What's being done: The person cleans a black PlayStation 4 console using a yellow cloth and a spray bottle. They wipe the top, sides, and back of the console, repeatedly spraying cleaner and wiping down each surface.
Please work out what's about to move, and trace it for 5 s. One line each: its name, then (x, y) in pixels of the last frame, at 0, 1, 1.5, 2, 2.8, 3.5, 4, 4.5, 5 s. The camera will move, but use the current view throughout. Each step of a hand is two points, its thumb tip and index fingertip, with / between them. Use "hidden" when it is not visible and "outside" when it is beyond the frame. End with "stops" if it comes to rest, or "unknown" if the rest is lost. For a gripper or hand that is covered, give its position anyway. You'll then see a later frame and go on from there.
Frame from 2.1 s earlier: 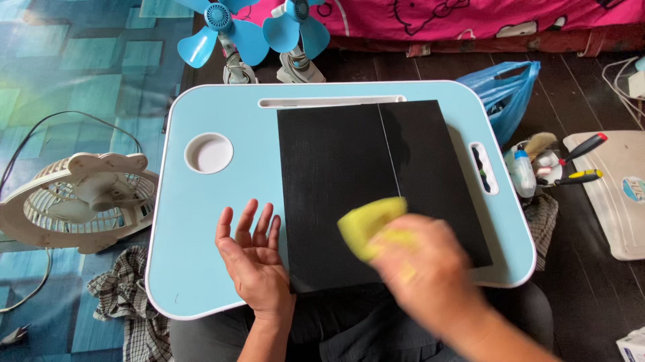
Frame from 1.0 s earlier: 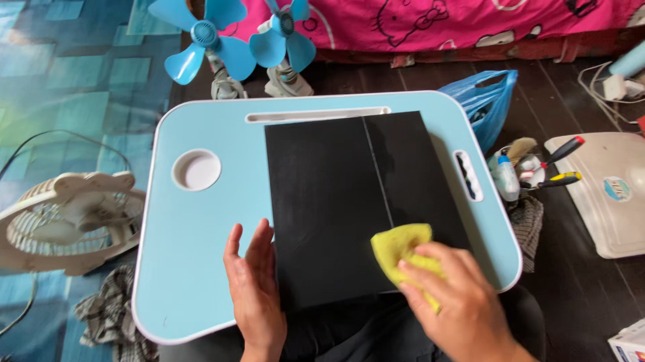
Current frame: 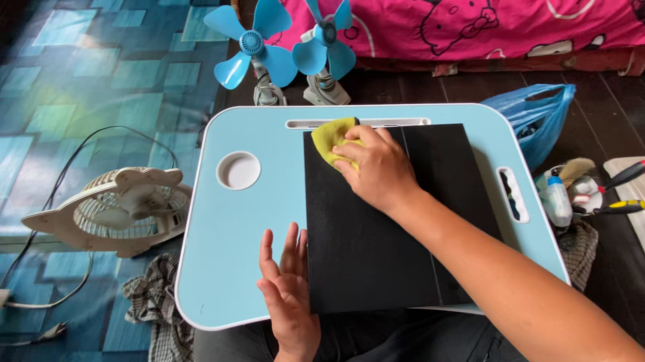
yellow cloth: (337, 141) (451, 221) (469, 236) (421, 246) (344, 267) (446, 197) (464, 164) (431, 129) (502, 232)
blue spray bottle: (554, 205) (554, 205) (550, 208) outside (585, 252) (595, 226) (564, 214) (562, 213) (569, 205)
left hand: (258, 281)/(269, 231) (467, 266)/(469, 208) (482, 285)/(486, 223) (417, 291)/(435, 230) (366, 313)/(355, 251) (457, 246)/(458, 193) (471, 204)/(469, 157) (446, 165)/(440, 125) (494, 274)/(491, 203)
right hand: (334, 170)/(332, 157) (577, 212)/(597, 197) (536, 206)/(545, 207) outside (518, 226)/(521, 222) (592, 207)/(599, 210) (552, 205)/(561, 204) (538, 213)/(564, 205) (556, 254)/(559, 229)

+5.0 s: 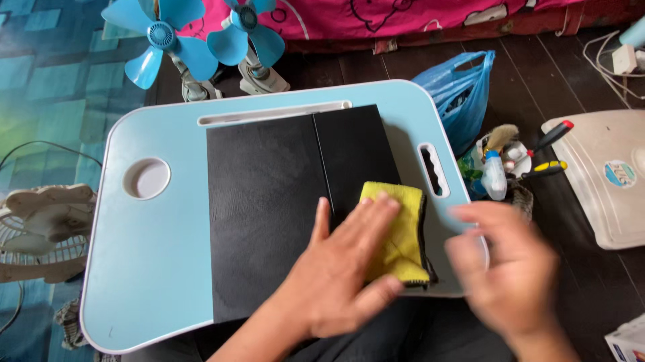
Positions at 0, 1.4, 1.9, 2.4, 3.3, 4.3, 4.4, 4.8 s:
yellow cloth: (395, 231) (273, 304) (364, 245) (308, 130) (204, 216) (274, 301) (369, 273) (346, 285)
left hand: (389, 276)/(384, 202) (203, 285)/(214, 247) (212, 283)/(212, 250) (218, 286)/(218, 254) (154, 322)/(178, 260) (133, 310)/(182, 248) (164, 299)/(183, 250) (220, 287)/(190, 249)
right hand: (460, 245)/(465, 219) (299, 346)/(282, 313) (370, 289)/(360, 248) (308, 163)/(300, 131) (243, 239)/(207, 216) (311, 338)/(287, 314) (388, 315)/(370, 285) (367, 325)/(352, 295)

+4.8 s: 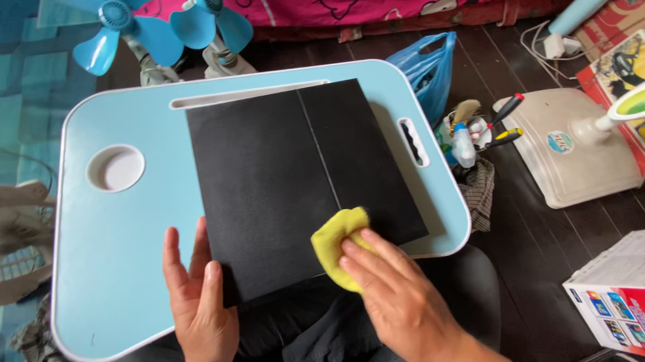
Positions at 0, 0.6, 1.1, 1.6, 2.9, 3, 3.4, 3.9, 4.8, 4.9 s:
yellow cloth: (342, 246) (388, 175) (320, 81) (224, 222) (235, 161) (241, 220) (335, 152) (389, 161) (234, 284) (301, 258)
left hand: (210, 267)/(172, 232) (212, 272)/(173, 238) (216, 275)/(177, 245) (226, 271)/(186, 241) (218, 270)/(180, 239) (215, 271)/(176, 239) (210, 267)/(170, 237) (210, 269)/(170, 239) (144, 290)/(179, 242) (148, 292)/(182, 244)
right hand: (365, 281)/(349, 254) (391, 209)/(379, 177) (316, 107)/(313, 83) (259, 261)/(240, 233) (255, 197)/(245, 176) (272, 262)/(254, 234) (336, 183)/(332, 163) (391, 190)/(388, 167) (275, 315)/(254, 295) (330, 292)/(311, 275)

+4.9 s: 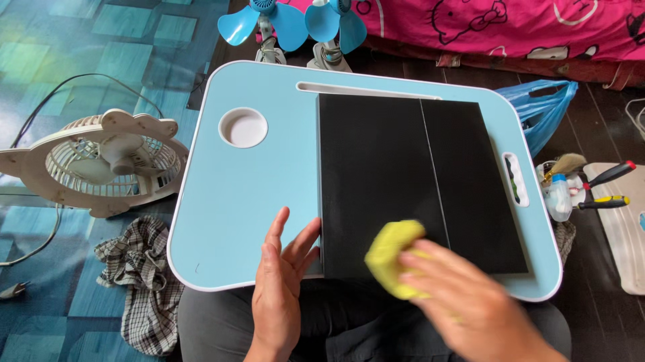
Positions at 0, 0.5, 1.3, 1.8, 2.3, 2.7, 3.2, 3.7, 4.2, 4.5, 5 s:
yellow cloth: (396, 258) (325, 198) (330, 127) (332, 199) (419, 169) (516, 201) (413, 266) (440, 205) (487, 212) (402, 193) (369, 241)
blue spray bottle: (556, 201) (556, 201) (556, 201) (556, 201) (556, 201) (556, 201) (556, 201) (548, 212) (560, 220) outside (599, 235)
left hand: (262, 245)/(284, 213) (255, 260)/(280, 219) (327, 260)/(322, 220) (327, 261)/(322, 222) (316, 256)/(310, 218) (315, 254)/(309, 222) (422, 289)/(410, 235) (445, 193)/(443, 152) (492, 209)/(485, 165) (418, 198)/(392, 152) (392, 300)/(377, 223)
right hand: (418, 299)/(406, 277) (347, 235)/(337, 216) (336, 158)/(326, 128) (341, 238)/(324, 204) (421, 210)/(416, 187) (502, 228)/(502, 203) (497, 285)/(482, 249) (528, 223)/(545, 216) (549, 216)/(560, 212) outside/(639, 196) (540, 209)/(546, 220)

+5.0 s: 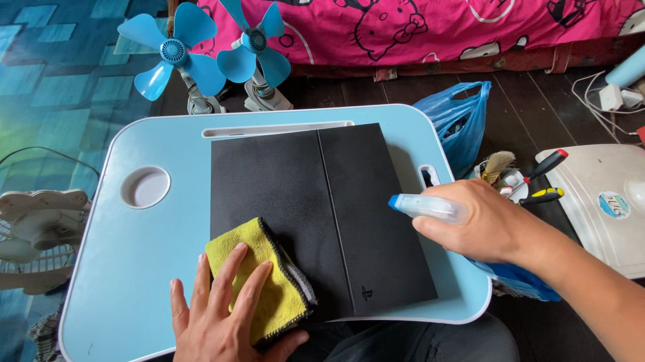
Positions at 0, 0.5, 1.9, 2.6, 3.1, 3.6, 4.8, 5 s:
yellow cloth: (262, 282) (228, 275) (159, 285) (204, 265) (224, 259) (366, 155) (368, 130) (349, 123)
blue spray bottle: (474, 241) (457, 238) (425, 202) (509, 248) (497, 213) stops
left hand: (299, 338)/(263, 263) (223, 314)/(218, 274) (147, 307)/(145, 271) (180, 289)/(178, 256) (235, 287)/(230, 253) (376, 186)/(367, 150) (281, 139)/(280, 106) (199, 176)/(200, 156)
right hand: (418, 223)/(432, 231) (394, 224)/(408, 224) (364, 184)/(361, 178) (458, 223)/(458, 219) (488, 206)/(499, 196) (477, 207)/(493, 204) (368, 147)/(388, 109) (335, 145)/(350, 105)

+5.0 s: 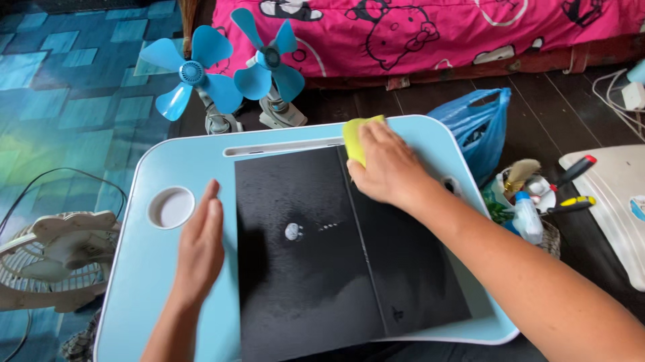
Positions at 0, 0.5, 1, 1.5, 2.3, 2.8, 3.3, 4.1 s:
yellow cloth: (363, 139) (267, 247) (244, 303) (255, 255) (253, 333) (230, 155) (337, 140) (309, 318)
left hand: (216, 198)/(216, 177) (175, 221)/(212, 186) (168, 234)/(222, 193) (197, 270)/(235, 234) (153, 332)/(237, 285) (255, 336)/(247, 288) (245, 328)/(241, 288) (226, 318)/(221, 288)
right hand: (349, 162)/(363, 120) (306, 285)/(278, 244) (275, 345)/(243, 300) (279, 290)/(251, 250) outside/(256, 342) (244, 168)/(234, 154) (338, 158)/(333, 139) (323, 356)/(313, 327)

